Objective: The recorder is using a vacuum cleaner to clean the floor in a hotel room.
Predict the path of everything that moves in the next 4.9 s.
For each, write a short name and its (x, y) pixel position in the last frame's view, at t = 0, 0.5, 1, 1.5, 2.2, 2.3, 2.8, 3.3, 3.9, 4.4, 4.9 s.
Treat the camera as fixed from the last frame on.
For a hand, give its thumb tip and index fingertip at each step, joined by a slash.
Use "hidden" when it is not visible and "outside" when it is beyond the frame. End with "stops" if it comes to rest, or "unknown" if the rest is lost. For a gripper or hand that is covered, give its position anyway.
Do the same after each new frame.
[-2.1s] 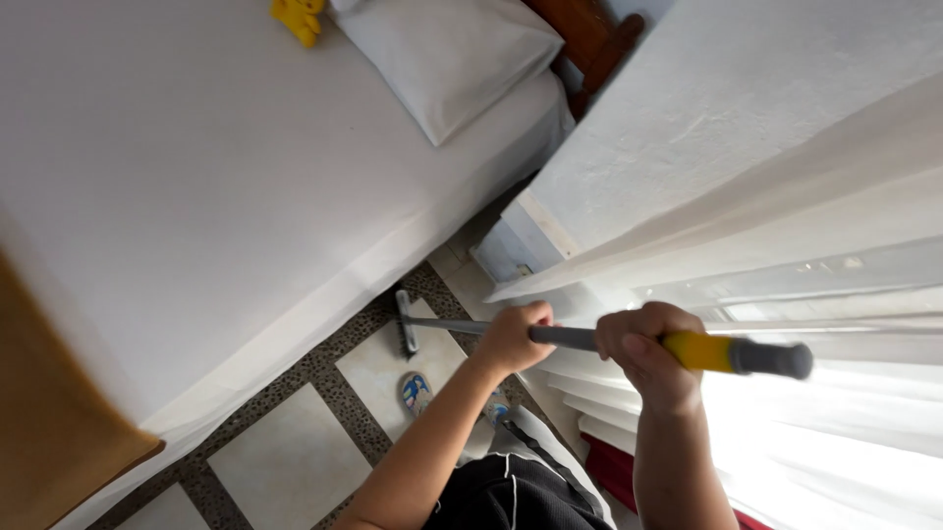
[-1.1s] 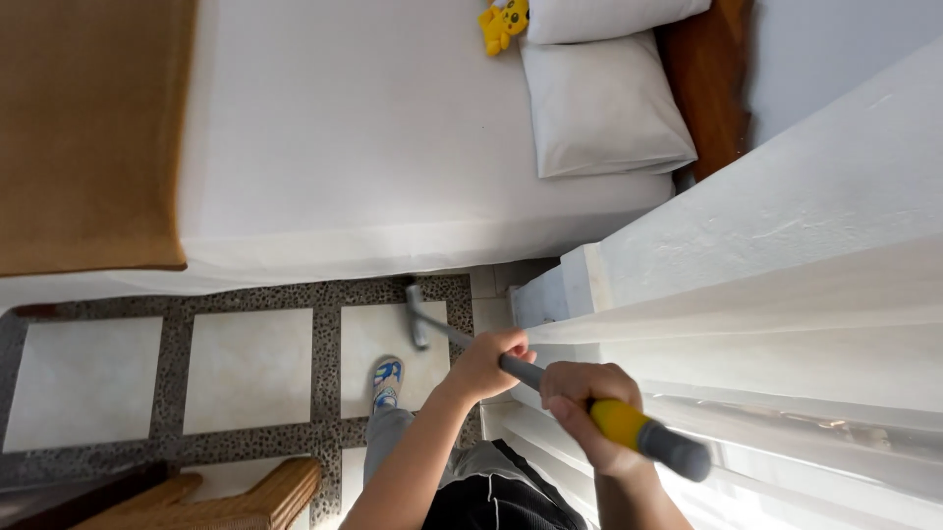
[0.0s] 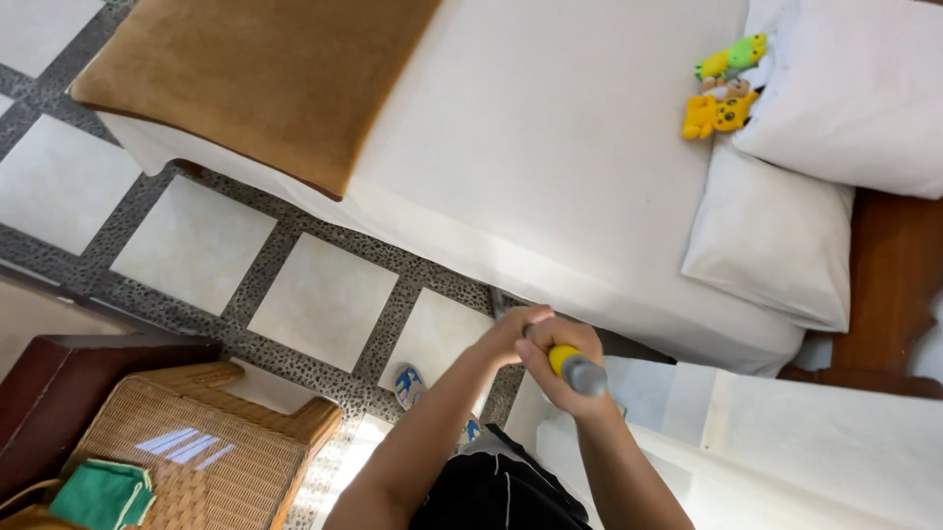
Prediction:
grey broom with yellow grip: (533, 336) (472, 304) (388, 238) (381, 138) (321, 91) (331, 112) (328, 174) (409, 284) (374, 279) (239, 237) (182, 147)
left hand: (551, 317)/(555, 326) (483, 314)/(472, 306) (415, 249)/(407, 241) (403, 155)/(390, 153) (315, 109)/(312, 126) (340, 134)/(334, 154) (326, 164)/(325, 173) (392, 277)/(396, 286) (359, 257)/(357, 266) (244, 231)/(244, 242) (215, 161)/(217, 178)
right hand: (523, 347)/(545, 364) (501, 292)/(517, 314) (383, 218)/(400, 229) (393, 79)/(421, 90) outside (324, 1)/outside (354, 164)/(355, 125) (427, 247)/(423, 212) (424, 274)/(420, 238) (231, 210)/(221, 170) (135, 66)/(137, 32)

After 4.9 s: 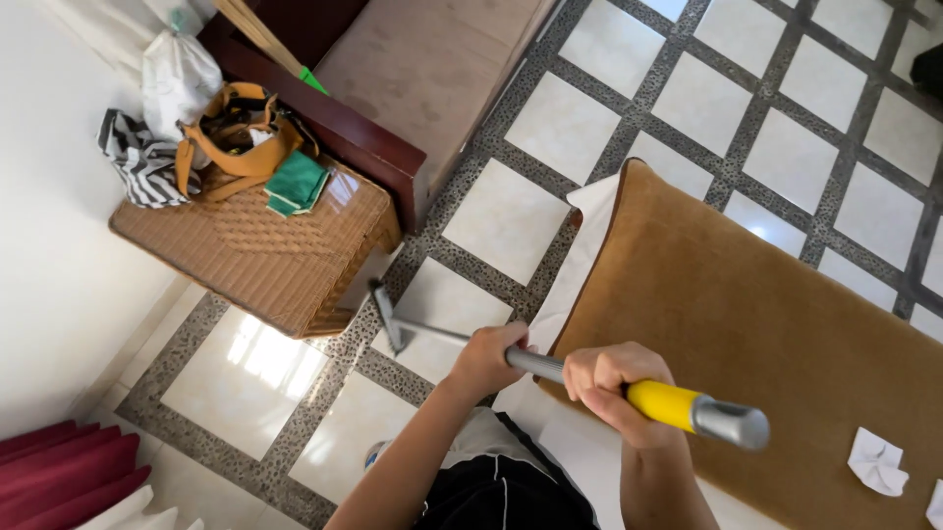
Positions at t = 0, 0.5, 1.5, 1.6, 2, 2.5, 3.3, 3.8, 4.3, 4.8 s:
grey broom with yellow grip: (533, 362) (597, 299) (653, 243) (657, 252) (643, 231) (656, 152) (737, 59) (650, 78) (717, 41) (747, 41)
left hand: (536, 352)/(520, 350) (600, 288)/(593, 287) (648, 258)/(637, 249) (648, 279)/(634, 267) (630, 278)/(631, 269) (638, 200)/(634, 182) (723, 100)/(709, 99) (631, 115)/(618, 114) (688, 66)/(679, 70) (734, 76)/(724, 78)
right hand: (586, 397)/(620, 404) (613, 345)/(651, 351) (712, 242)/(709, 258) (723, 237)/(717, 257) (689, 199)/(688, 210) (708, 128)/(719, 150) (785, 27)/(820, 25) (727, 11)/(740, 25) (798, 4)/(820, 6) outside/(827, 2)

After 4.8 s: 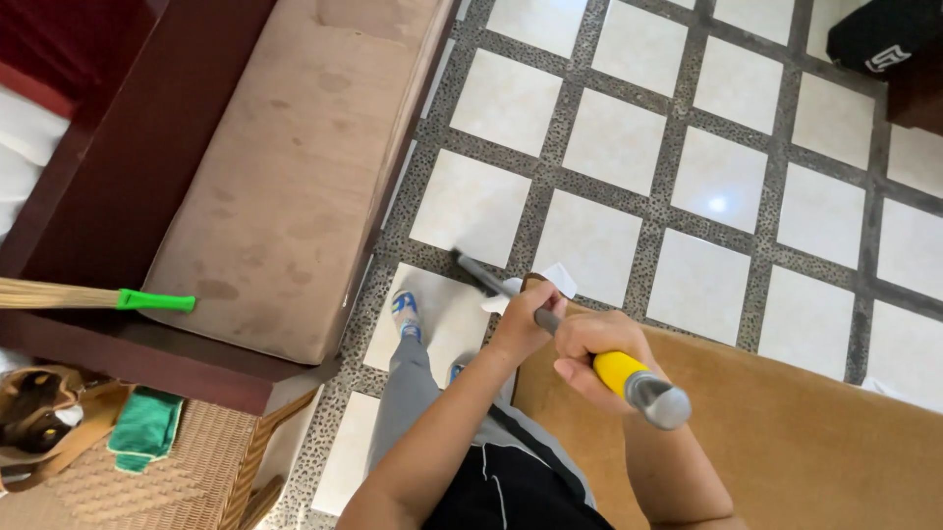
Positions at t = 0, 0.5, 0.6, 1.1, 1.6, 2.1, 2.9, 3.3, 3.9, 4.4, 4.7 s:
grey broom with yellow grip: (547, 319) (491, 208) (488, 193) (541, 135) (548, 50) outside outside (610, 56) (668, 46) (753, 145) (802, 189)
left hand: (565, 302)/(555, 304) (501, 217)/(492, 218) (499, 203)/(489, 205) (566, 167)/(558, 162) (551, 82)/(543, 83) (613, 33)/(603, 34) (659, 49)/(650, 40) (605, 122)/(602, 125) (637, 123)/(637, 113) (701, 187)/(706, 181) (746, 245)/(744, 228)
right hand: (562, 365)/(593, 366) (519, 211)/(550, 212) (514, 177)/(543, 179) (522, 106)/(550, 112) outside/(605, 12) outside outside outside outside (832, 111)/(807, 121) (918, 130)/(867, 160)

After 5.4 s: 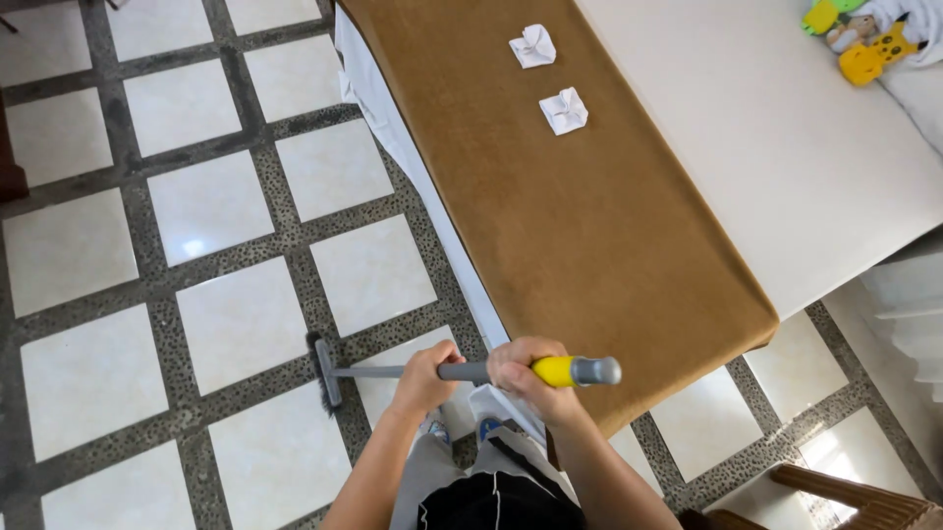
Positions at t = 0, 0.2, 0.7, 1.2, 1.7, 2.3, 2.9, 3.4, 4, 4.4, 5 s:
grey broom with yellow grip: (463, 371) (485, 357) (426, 316) (458, 259) (456, 169) (431, 101) (384, 15) outside outside outside outside
left hand: (461, 365)/(455, 366) (493, 351)/(480, 353) (444, 312)/(435, 315) (483, 262)/(471, 264) (460, 189)/(450, 194) (438, 129)/(431, 131) (414, 56)/(405, 57) (379, 27)/(369, 29) (342, 16)/(335, 17) outside outside
right hand: (505, 370)/(521, 383) (521, 369)/(542, 387) (433, 326)/(455, 337) (450, 265)/(477, 276) (488, 120)/(508, 139) (447, 61)/(467, 70) outside outside outside outside outside

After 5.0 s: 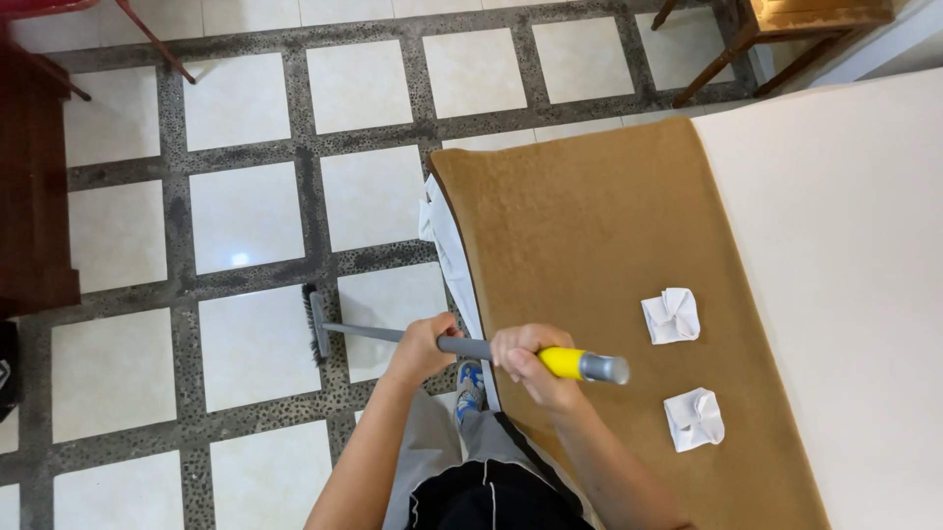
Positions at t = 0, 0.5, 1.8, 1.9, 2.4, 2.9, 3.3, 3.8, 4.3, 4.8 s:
grey broom with yellow grip: (466, 347) (467, 260) (355, 149) (355, 141) (356, 108) (453, 2) outside outside outside outside
left hand: (459, 337)/(450, 334) (490, 262)/(477, 261) (384, 173)/(371, 172) (390, 169)/(384, 168) (380, 138)/(370, 138) (470, 58)/(467, 53) (478, 31)/(476, 24) (531, 19)/(535, 11) outside outside
right hand: (512, 358)/(533, 371) (468, 274)/(492, 288) (349, 100)/(371, 124) (330, 99)/(360, 121) (355, 48)/(379, 73) outside outside outside outside outside

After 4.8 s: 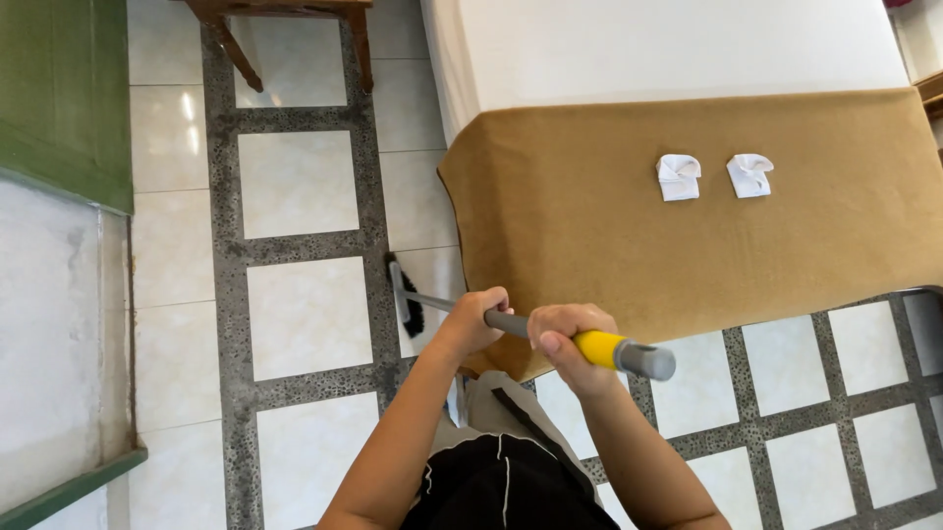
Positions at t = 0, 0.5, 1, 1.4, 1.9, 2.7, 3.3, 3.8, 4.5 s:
grey broom with yellow grip: (507, 322) (512, 276) (512, 173) (524, 95) (494, 72) outside outside outside outside
left hand: (513, 311)/(499, 313) (531, 269)/(521, 268) (509, 183)/(496, 183) (537, 126)/(523, 122) (493, 92)/(482, 94) (433, 6)/(422, 4) outside outside outside
right hand: (544, 336)/(566, 351) (513, 309)/(540, 323) (561, 139)/(584, 160) (544, 66)/(565, 78) (546, 29)/(563, 56) outside outside outside outside

